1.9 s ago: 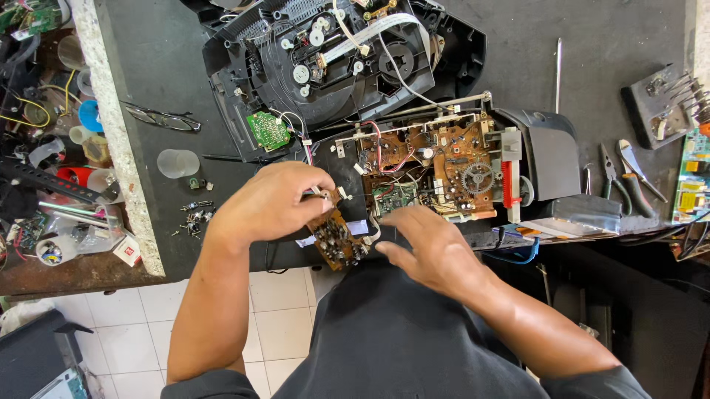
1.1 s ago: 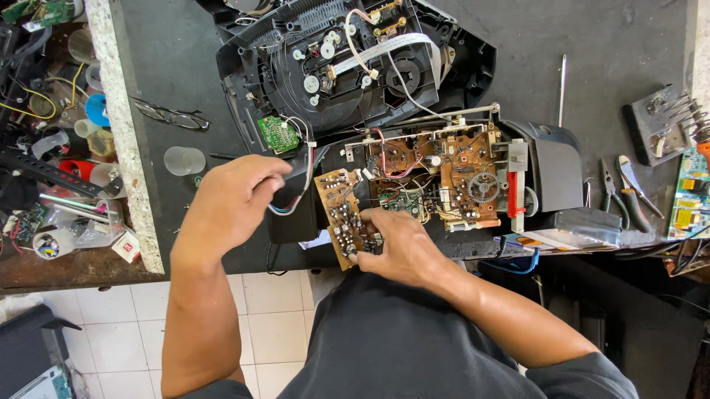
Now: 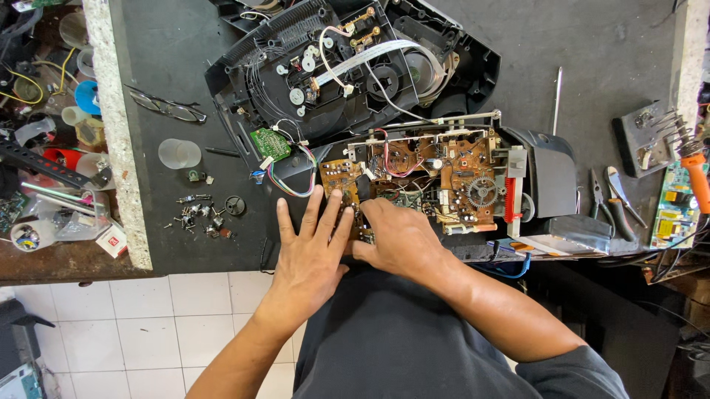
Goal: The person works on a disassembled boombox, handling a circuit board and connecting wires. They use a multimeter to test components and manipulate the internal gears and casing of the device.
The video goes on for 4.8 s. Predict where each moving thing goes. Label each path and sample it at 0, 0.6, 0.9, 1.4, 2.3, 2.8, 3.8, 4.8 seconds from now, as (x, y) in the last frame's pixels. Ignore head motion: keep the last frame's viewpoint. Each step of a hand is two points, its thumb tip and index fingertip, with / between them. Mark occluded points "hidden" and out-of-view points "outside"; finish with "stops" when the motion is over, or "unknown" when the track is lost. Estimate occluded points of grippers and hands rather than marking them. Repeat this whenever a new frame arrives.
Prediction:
small brown circuit board: (344, 197) (341, 205) (340, 202) (342, 209) (343, 210) (346, 209) (342, 219) (341, 220)
red and pink wires with white connector: (387, 155) (388, 150) (389, 149) (389, 151) (388, 139) (389, 140) (381, 141) (380, 150)
left hand: (340, 266)/(350, 210) (336, 252)/(345, 211) (336, 253)/(339, 201) (350, 277)/(342, 275) (345, 249)/(343, 240) (345, 249)/(343, 240) (355, 254)/(349, 243) (360, 246)/(351, 229)
right hand: (346, 245)/(364, 209) (377, 192)/(376, 185) (385, 184)/(382, 176) (378, 194)/(375, 179) (375, 183)/(368, 166) (377, 183)/(368, 166) (374, 186)/(368, 168) (366, 210)/(364, 207)

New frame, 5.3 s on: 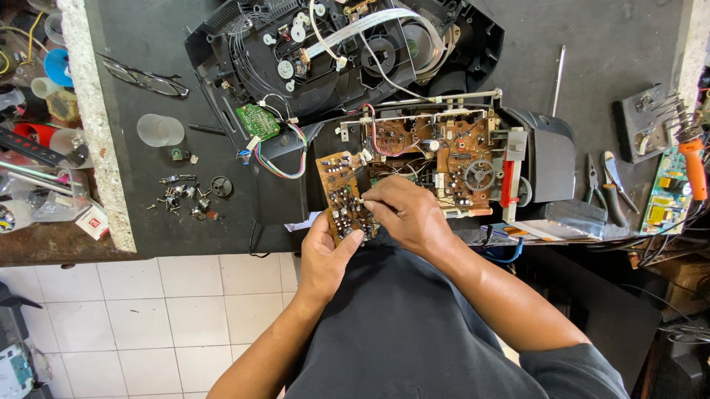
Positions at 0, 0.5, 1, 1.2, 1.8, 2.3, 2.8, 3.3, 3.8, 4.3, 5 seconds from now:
red and pink wires with white connector: (373, 130) (373, 130) (373, 130) (373, 130) (377, 121) (382, 116) stops
left hand: (363, 231)/(350, 206) (369, 238)/(352, 211) (362, 235)/(350, 211) (363, 237)/(350, 213) (346, 221)/(343, 203) (352, 219)/(348, 203) (355, 219)/(349, 200) (359, 219)/(355, 202) (364, 220)/(355, 202) (360, 218)/(352, 204) (359, 213)/(345, 185)
right hand: (369, 201)/(365, 201) (371, 208)/(371, 206) (363, 205)/(358, 199) (361, 206)/(358, 201) (368, 165)/(362, 147) (371, 159)/(360, 148) (370, 160)/(358, 152) (370, 158)/(356, 147) (368, 164)/(358, 148) (368, 164)/(362, 153) (374, 153)/(360, 148)

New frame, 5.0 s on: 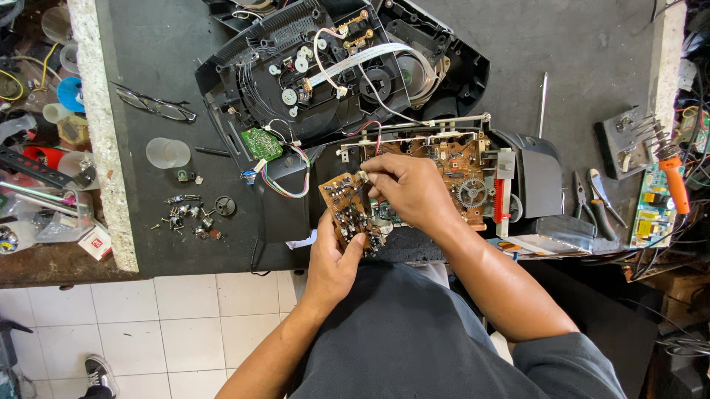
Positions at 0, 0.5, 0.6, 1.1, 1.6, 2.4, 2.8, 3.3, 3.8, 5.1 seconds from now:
red and pink wires with white connector: (378, 139) (377, 138) (377, 137) (378, 138) (371, 140) (374, 138) (371, 138) (370, 156) stops
left hand: (360, 230)/(346, 204) (360, 234)/(350, 213) (360, 234)/(352, 215) (361, 235)/(353, 216) (366, 233)/(354, 223) (368, 232)/(356, 221) (368, 231)/(353, 221) (362, 230)/(355, 212) (353, 241)/(346, 219) (343, 238)/(329, 204)
right hand: (374, 173)/(361, 168) (370, 177)/(362, 168) (369, 176)/(361, 168) (369, 176)/(362, 169) (367, 177)/(356, 173) (367, 182)/(363, 172) (365, 180)/(360, 173) (377, 193)/(371, 179) (413, 179)/(410, 172) (345, 170)/(346, 182)

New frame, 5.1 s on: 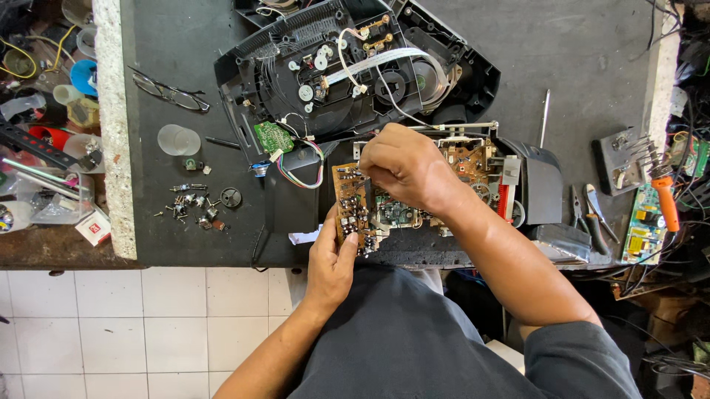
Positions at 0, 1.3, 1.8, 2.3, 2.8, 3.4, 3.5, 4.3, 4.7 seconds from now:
left hand: (354, 232)/(341, 198) (358, 237)/(346, 204) (361, 241)/(350, 208) (356, 240)/(353, 207) (354, 242)/(344, 215) (332, 235)/(326, 230) (339, 237)/(334, 230) (356, 239)/(353, 226) (354, 239)/(353, 224)
right hand: (362, 164)/(363, 175) (357, 168)/(359, 175) (359, 173)/(354, 176) (352, 180)/(349, 177) (390, 170)/(382, 154) (405, 270)/(400, 260) (406, 269)/(400, 247) (404, 259)/(406, 222) (391, 237)/(395, 196)

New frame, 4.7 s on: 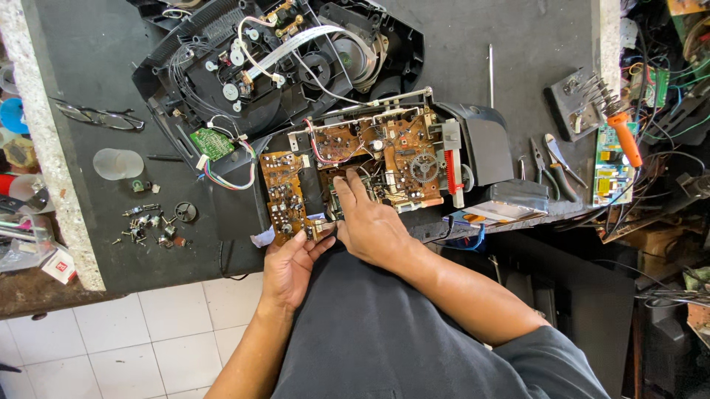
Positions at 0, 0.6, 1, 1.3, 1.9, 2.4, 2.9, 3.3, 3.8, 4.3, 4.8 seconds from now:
left hand: (304, 232)/(300, 217) (308, 240)/(300, 220) (309, 254)/(302, 240) (318, 255)/(314, 244) (318, 255)/(317, 242) (335, 266)/(338, 252) (401, 256)/(395, 220) (392, 270)/(392, 250) (388, 266)/(384, 241) (376, 257)/(372, 232) (353, 260)/(357, 252)
right hand: (343, 223)/(340, 181) (349, 232)/(340, 188) (370, 263)/(359, 246) (409, 207)/(407, 204) (414, 178)/(408, 181) (420, 193)/(422, 199) (433, 244)/(432, 239) (438, 250)/(437, 252) (387, 237)/(386, 235) (380, 244)/(376, 236) (380, 242)/(378, 237)

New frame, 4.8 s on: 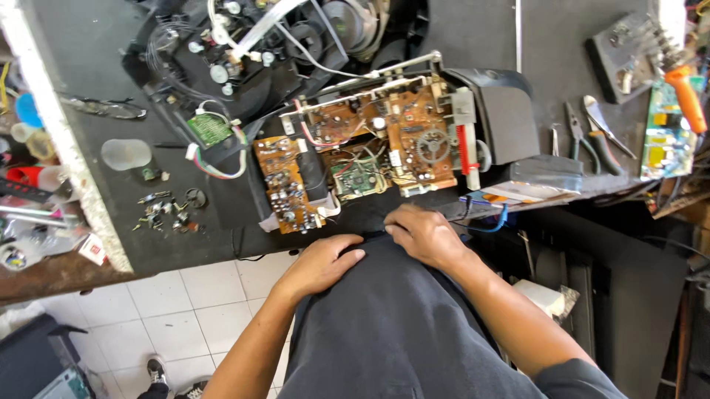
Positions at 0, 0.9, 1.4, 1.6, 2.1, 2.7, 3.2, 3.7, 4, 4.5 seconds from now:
multicolored wire bundle with white connector: (227, 175) (227, 175) (227, 175) (227, 175) (227, 175) (282, 175) (257, 167) (272, 157) (267, 150) (271, 176)
black boombox casing with CD mechanism: (236, 60) (236, 60) (236, 60) (236, 60) (236, 60) (236, 60) (236, 60) (253, 54) (242, 52) (219, 63)
left hand: (358, 249)/(364, 239) (256, 239)/(261, 252) (291, 235)/(287, 232) (317, 237)/(311, 223) (205, 193)/(140, 160) (326, 221)/(321, 211) (278, 244)/(290, 239) (174, 99)/(142, 96) (134, 88)/(96, 82) (89, 102)/(42, 87)
right hand: (388, 228)/(386, 223) (347, 250)/(344, 245) (362, 247)/(349, 222) (358, 248)/(344, 229) (347, 248)/(339, 241) (334, 220)/(325, 203) (305, 205)/(307, 193) (323, 194)/(331, 182) (318, 201)/(324, 191) (326, 243)/(331, 228)

